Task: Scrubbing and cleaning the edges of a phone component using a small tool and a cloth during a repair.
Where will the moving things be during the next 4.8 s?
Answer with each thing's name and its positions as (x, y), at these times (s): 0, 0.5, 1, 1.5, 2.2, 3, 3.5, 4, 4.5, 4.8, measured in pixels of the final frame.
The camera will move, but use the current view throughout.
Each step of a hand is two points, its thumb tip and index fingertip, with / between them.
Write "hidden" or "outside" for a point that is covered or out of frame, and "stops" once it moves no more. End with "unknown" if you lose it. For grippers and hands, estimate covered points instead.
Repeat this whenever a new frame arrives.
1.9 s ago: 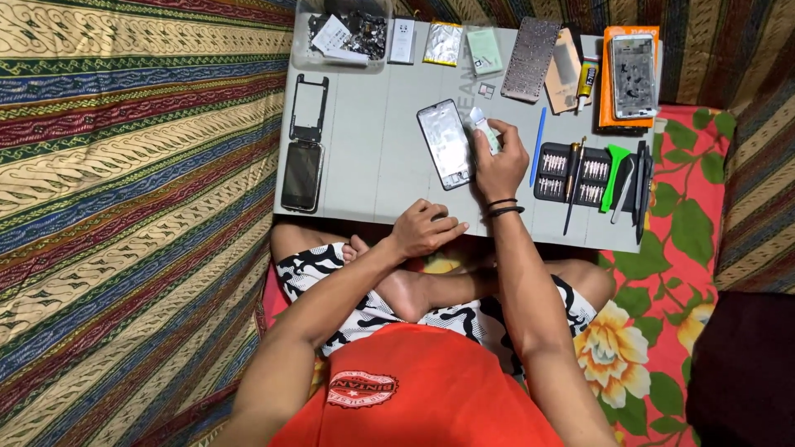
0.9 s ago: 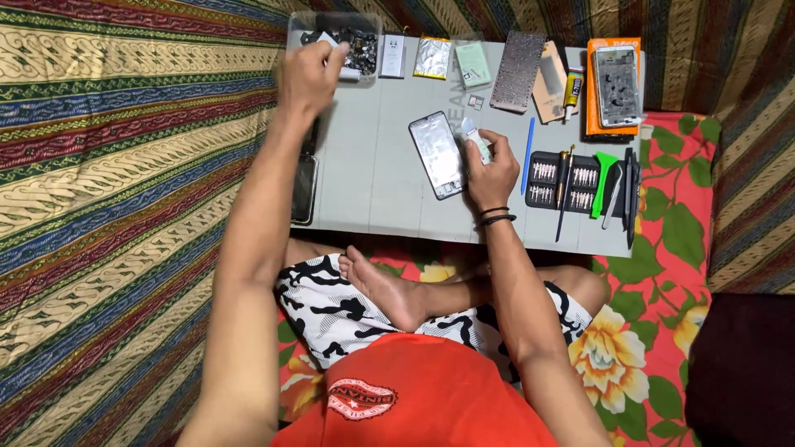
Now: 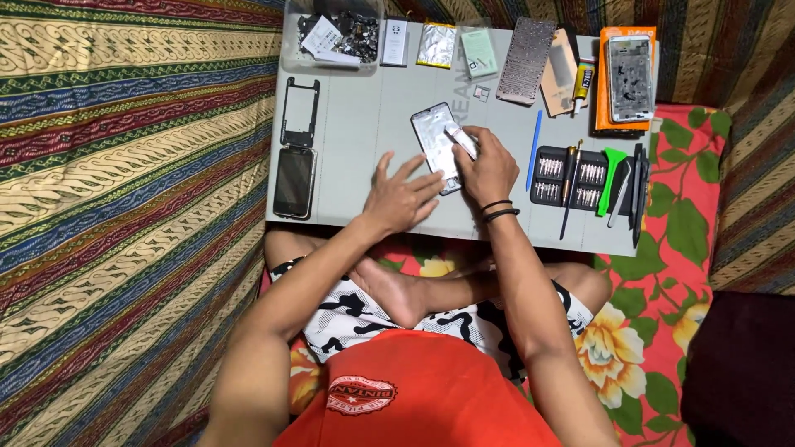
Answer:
small scraper tool with rounded blade: (462, 140) (461, 142) (460, 142) (460, 142) (460, 144) (460, 145) (460, 145) (478, 139) (488, 141) (485, 136)
left hand: (436, 200)/(446, 181) (427, 165)/(419, 132) (429, 160)/(418, 131) (432, 154)/(423, 127) (433, 154)/(431, 136) (431, 156)/(432, 138) (431, 157)/(430, 142) (326, 23)/(331, 25) (430, 160)/(429, 141) (434, 172)/(436, 145)
right hand: (457, 149)/(467, 133) (455, 151)/(464, 134) (456, 151)/(465, 134) (456, 151)/(464, 134) (455, 150)/(464, 135) (455, 151)/(464, 136) (456, 151)/(465, 137) (469, 142)/(478, 131) (484, 136)/(484, 130) (479, 138)/(480, 132)

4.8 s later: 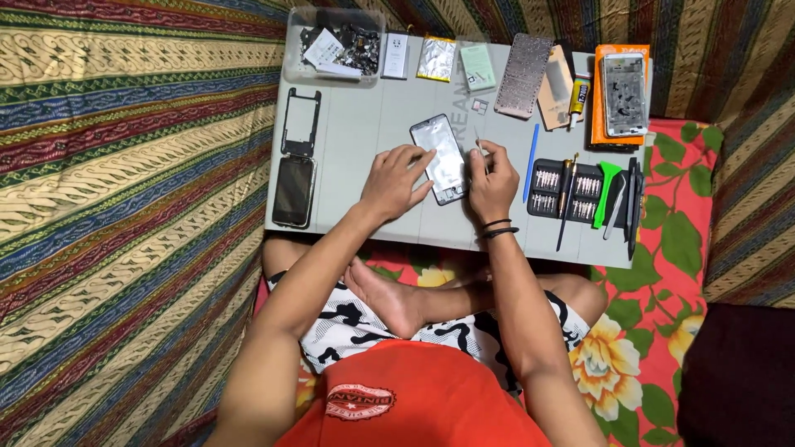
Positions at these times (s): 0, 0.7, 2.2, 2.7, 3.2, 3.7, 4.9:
small scraper tool with rounded blade: (481, 149) (468, 183) (448, 171) (443, 167) (443, 166) (439, 162) (436, 158)
right hand: (476, 151)/(476, 145) (465, 192)/(466, 179) (447, 176)/(450, 172) (443, 173)/(446, 169) (442, 172)/(447, 170) (440, 166)/(443, 163) (437, 162)/(443, 160)

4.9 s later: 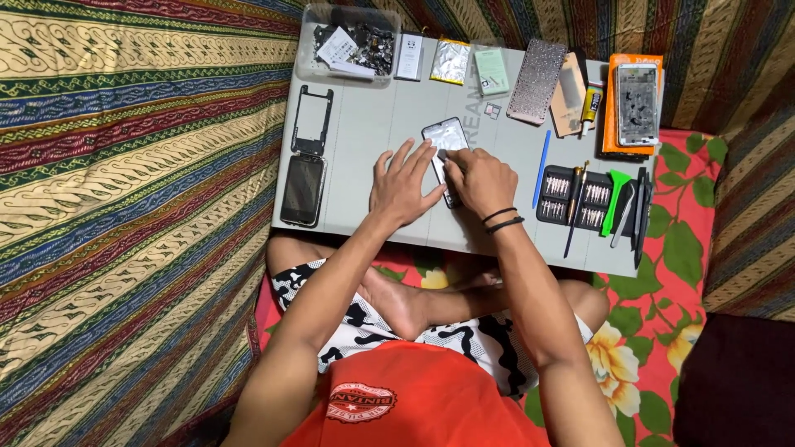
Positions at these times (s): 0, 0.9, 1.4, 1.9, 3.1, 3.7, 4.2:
phone frame with shiny silver backing: (450, 163) (446, 164) (453, 160) (454, 160) (440, 178) stops
small scraper tool with rounded blade: (448, 160) (448, 163) (503, 162) (508, 157) (452, 174) stops
left hand: (445, 185)/(435, 148) (440, 151)/(437, 145) (367, 64)/(379, 69) (437, 151)/(444, 112) (448, 200)/(435, 147) stops
right hand: (449, 164)/(454, 163) (444, 168)/(449, 156) (498, 165)/(507, 154) (502, 162)/(512, 146) (450, 178)/(455, 173) stops

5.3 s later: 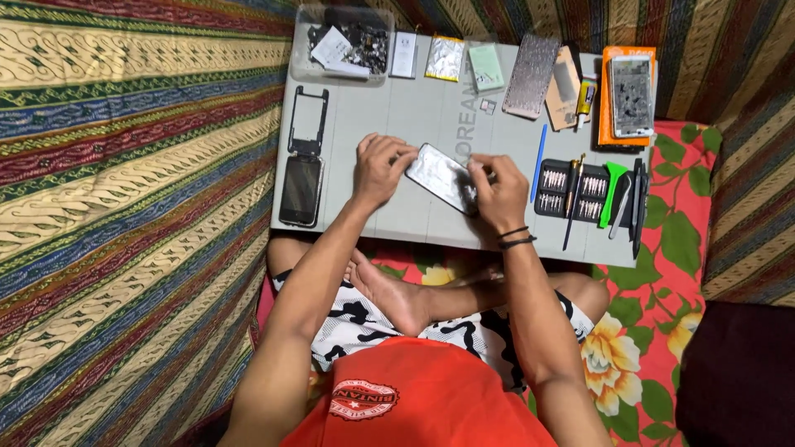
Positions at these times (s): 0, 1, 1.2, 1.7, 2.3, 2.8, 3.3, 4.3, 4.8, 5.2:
small scraper tool with rounded blade: (476, 165) (471, 168) (471, 165) (470, 166) (441, 169) (438, 166) (445, 162) (476, 169) (468, 179) (463, 194)
left hand: (416, 155)/(414, 153) (437, 198)/(436, 173) (438, 197)/(431, 178) (441, 200)/(426, 155) (443, 198)/(420, 170) (442, 196)/(419, 170) (436, 186)/(424, 163) (383, 80)/(375, 103) (423, 189)/(423, 139) (426, 162)/(419, 136)
right hand: (473, 164)/(473, 161) (466, 170)/(472, 160) (466, 168)/(473, 158) (466, 170)/(473, 160) (442, 174)/(443, 170) (438, 171)/(445, 172) (447, 167)/(450, 157) (471, 175)/(482, 161) (471, 181)/(470, 173) (468, 201)/(462, 189)

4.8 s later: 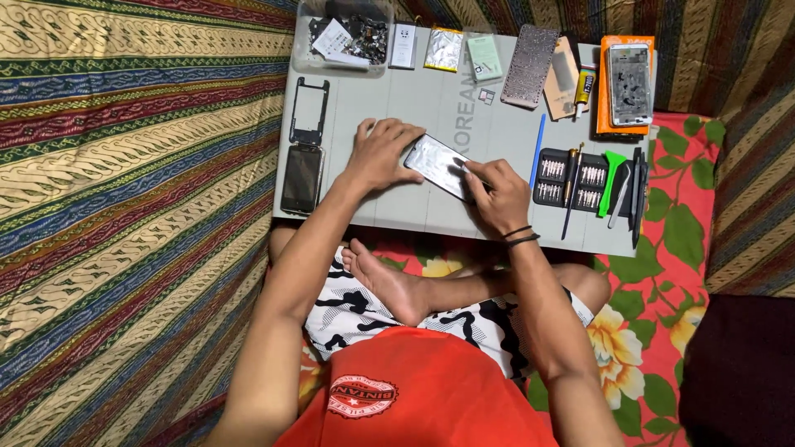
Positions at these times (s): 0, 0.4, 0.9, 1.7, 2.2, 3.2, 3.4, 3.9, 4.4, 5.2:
small scraper tool with rounded blade: (466, 170) (460, 186) (452, 188) (451, 188) (451, 181) (453, 190) (451, 187) (453, 193) (453, 192) (458, 187)
left hand: (421, 181)/(422, 132) (424, 154)/(418, 129) (427, 135)/(416, 123) stops
right hand: (468, 173)/(468, 165) (466, 192)/(459, 181) (455, 194)/(451, 184) (452, 193)/(450, 186) (452, 188)/(450, 181) (456, 195)/(452, 188) (453, 194)/(451, 185) (457, 199)/(455, 191) (458, 198)/(456, 191) (461, 195)/(459, 186)

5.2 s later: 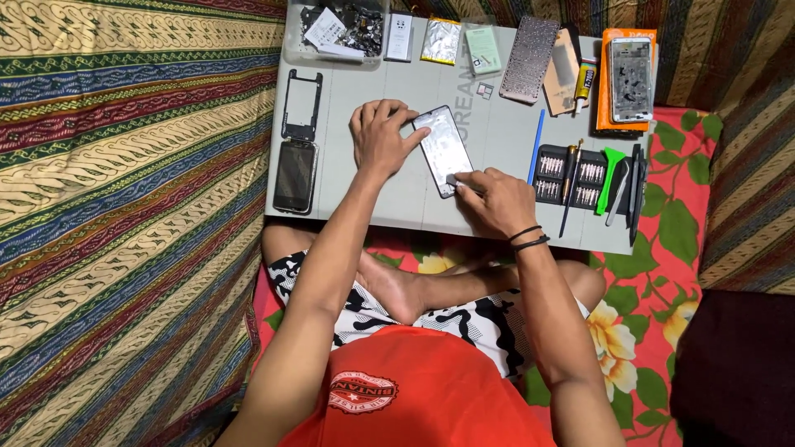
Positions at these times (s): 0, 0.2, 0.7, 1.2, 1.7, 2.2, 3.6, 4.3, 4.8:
small scraper tool with rounded blade: (458, 183) (458, 181) (459, 179) (458, 179) (458, 179) (456, 181) (454, 157) (451, 150) (446, 143)
right hand: (462, 191)/(459, 181) (461, 188)/(458, 178) (462, 187)/(460, 178) (462, 185)/(460, 176) (461, 185)/(460, 176) (457, 185)/(456, 177) (455, 160)/(457, 153) (452, 155)/(453, 147) (447, 148)/(450, 142)

